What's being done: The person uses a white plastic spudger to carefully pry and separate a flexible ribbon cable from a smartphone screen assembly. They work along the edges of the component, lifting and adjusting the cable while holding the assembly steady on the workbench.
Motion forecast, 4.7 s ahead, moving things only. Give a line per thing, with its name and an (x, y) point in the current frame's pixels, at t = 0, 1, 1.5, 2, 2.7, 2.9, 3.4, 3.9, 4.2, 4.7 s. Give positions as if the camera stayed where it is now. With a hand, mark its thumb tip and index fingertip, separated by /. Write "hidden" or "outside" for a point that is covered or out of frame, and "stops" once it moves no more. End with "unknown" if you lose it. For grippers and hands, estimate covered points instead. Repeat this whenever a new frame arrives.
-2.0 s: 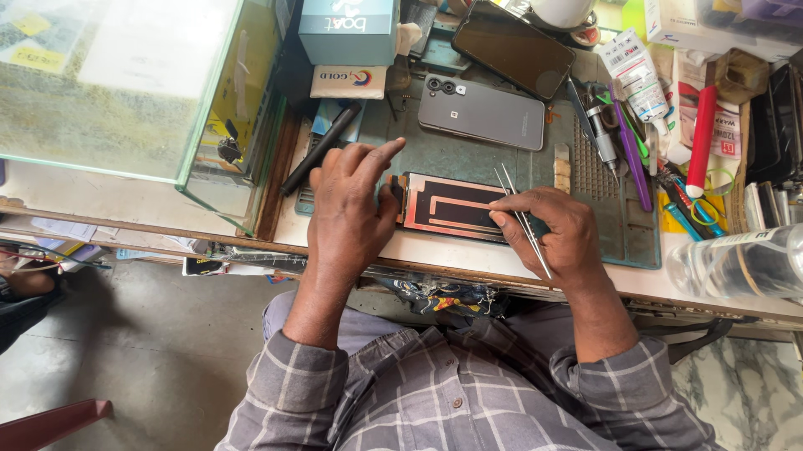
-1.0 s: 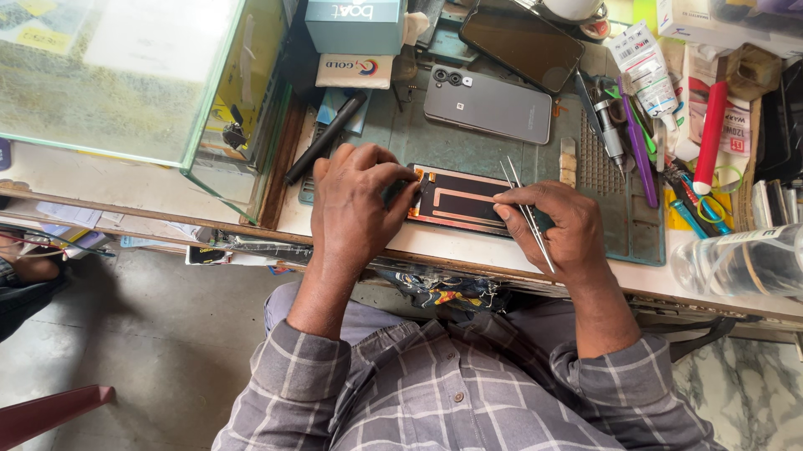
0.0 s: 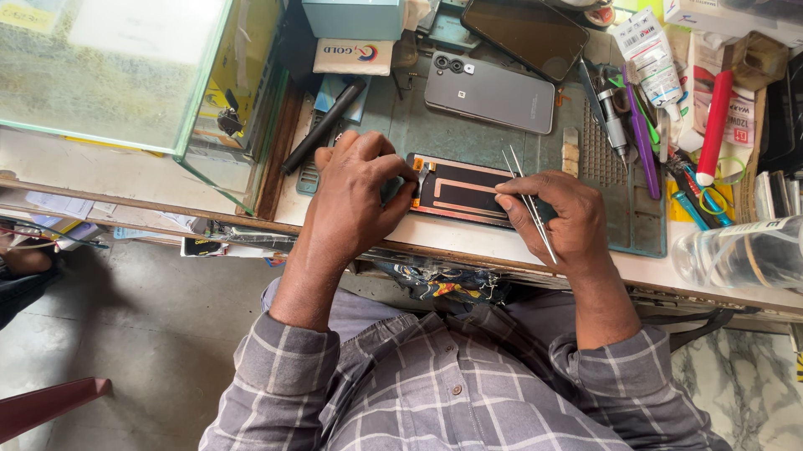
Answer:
metal tweezers: (531, 207) (686, 118) (653, 119) (563, 195) (535, 182) (535, 183) (535, 183) (586, 139) (554, 195) (548, 176)
left hand: (411, 186)/(408, 180) (410, 194)/(386, 115) (423, 221)/(367, 93) (428, 199)/(398, 118) (422, 187)/(403, 134) (414, 178)/(407, 141) (409, 171)/(406, 145) (430, 195)/(403, 106) (436, 180)/(415, 126) (412, 179)/(405, 139)
right hand: (499, 200)/(505, 189) (729, 138)/(672, 64) (695, 89)/(637, 55) (530, 174)/(530, 162) (506, 178)/(511, 161) (502, 177)/(509, 158) (500, 179)/(509, 159) (629, 190)/(585, 108) (518, 181)/(520, 162) (530, 170)/(528, 138)

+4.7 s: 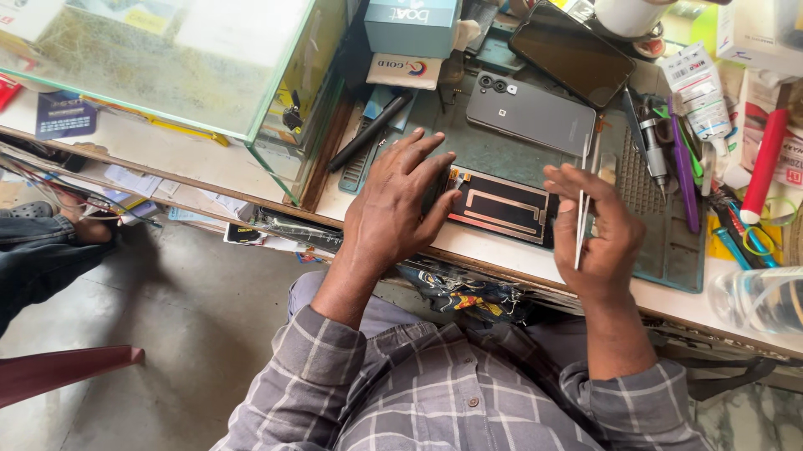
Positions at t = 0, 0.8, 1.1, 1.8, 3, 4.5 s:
metal tweezers: (583, 204) (573, 205) (572, 204) (576, 203) (730, 127) (618, 194)
left hand: (449, 194)/(446, 156) (433, 181)/(433, 174) (431, 176)/(433, 168) (457, 187)/(446, 161) (460, 236)/(467, 134) (460, 188)/(458, 146)
right hand: (566, 196)/(567, 165) (558, 195)/(553, 171) (554, 195)/(552, 174) (553, 199)/(556, 173) outside/(773, 81) (585, 185)/(593, 168)

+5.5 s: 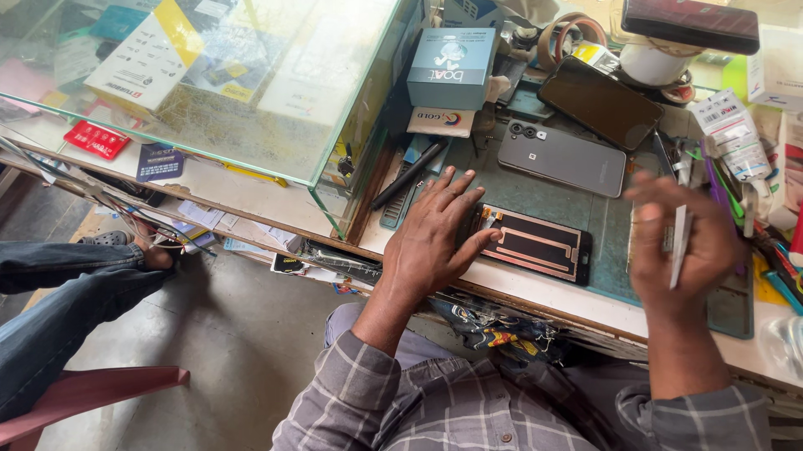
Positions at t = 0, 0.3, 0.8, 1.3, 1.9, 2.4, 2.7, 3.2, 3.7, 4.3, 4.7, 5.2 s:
metal tweezers: (681, 238) (679, 225) (674, 206) (670, 188) (730, 184) (762, 155) (609, 219) (591, 216) (599, 219) (616, 215) (620, 222) (624, 213)
left hand: (499, 234)/(475, 188) (498, 234)/(476, 190) (495, 232)/(475, 188) (497, 225)/(475, 170) (501, 234)/(478, 169) (472, 212)/(471, 169) (466, 213)/(474, 166) (554, 280)/(559, 180) (521, 161)/(500, 98) (472, 305)/(404, 151) (523, 230)/(514, 144) (517, 217)/(504, 164)
right hand: (649, 203)/(657, 188) (760, 167)/(791, 136) (748, 138)/outside (621, 185)/(685, 126) (665, 179)/(742, 129) (733, 147)/(751, 100) (579, 210)/(586, 179) (576, 217)/(572, 193) (582, 216)/(577, 191) (597, 211)/(592, 185) (598, 214)/(595, 187) (609, 205)/(602, 176)

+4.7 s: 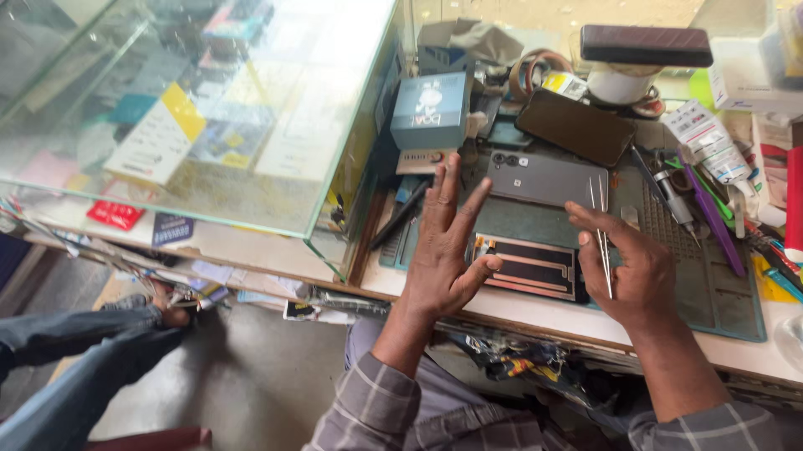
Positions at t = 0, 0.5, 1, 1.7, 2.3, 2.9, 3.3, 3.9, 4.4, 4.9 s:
metal tweezers: (602, 238) (604, 230) (619, 243) (643, 277) (627, 286) (626, 286) (627, 276) stops
phone screen assembly with copper strips and ribbon cable: (528, 268) (528, 268) (528, 268) (525, 252) stops
left hand: (507, 258)/(489, 176) (502, 243)/(484, 193) (493, 246)/(492, 211) (506, 275)/(494, 221) stops
right hand: (581, 232)/(574, 207) (590, 223)/(578, 197) (602, 235)/(599, 203) (615, 262)/(615, 244) (599, 267)/(608, 259) (598, 267)/(606, 260) (600, 258)/(606, 249) stops

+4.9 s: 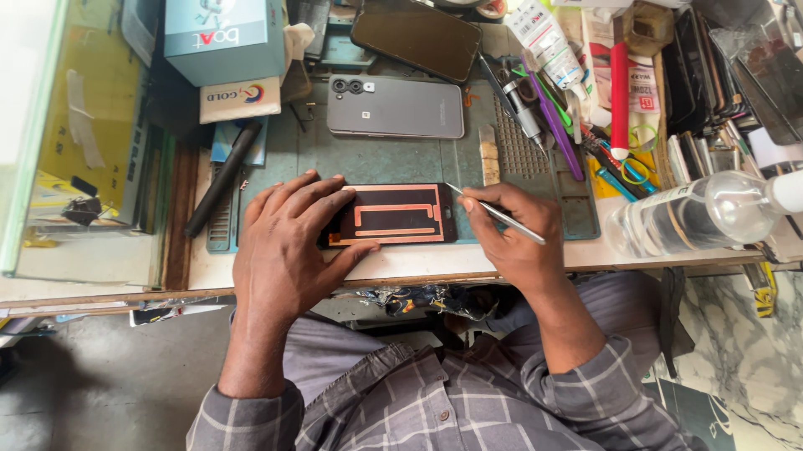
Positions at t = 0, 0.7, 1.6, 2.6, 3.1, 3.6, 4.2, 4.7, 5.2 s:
metal tweezers: (496, 213) (490, 218) (486, 222) (513, 261) (512, 256) stops
right hand: (468, 201)/(469, 193) (466, 202)/(470, 195) (465, 208)/(468, 198) (478, 248)/(481, 245) (473, 242)/(476, 239) stops

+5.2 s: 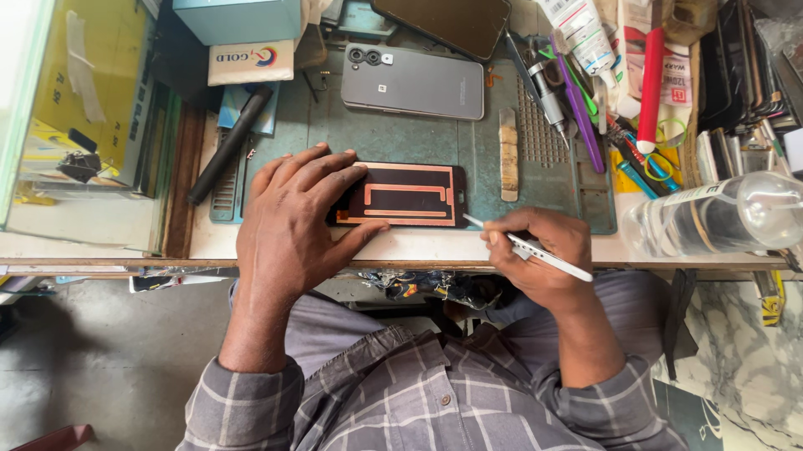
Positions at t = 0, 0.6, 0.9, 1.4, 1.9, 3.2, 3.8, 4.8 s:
metal tweezers: (528, 248) (532, 256) (533, 258) (534, 258) (531, 256) (519, 256) (507, 250) (414, 246)
left hand: (383, 226)/(359, 169) (383, 225)/(359, 167) (385, 225)/(358, 166) (386, 226)/(359, 166) (387, 228)/(359, 167) (371, 213)/(357, 169) (366, 212)/(352, 167) (316, 205)/(342, 165)
right hand: (490, 231)/(494, 227) (489, 245)/(498, 244) (491, 248)/(499, 245) (490, 246)/(495, 244) (490, 244)/(494, 243) (482, 242)/(483, 234) (469, 239)/(471, 233) (378, 243)/(373, 237)

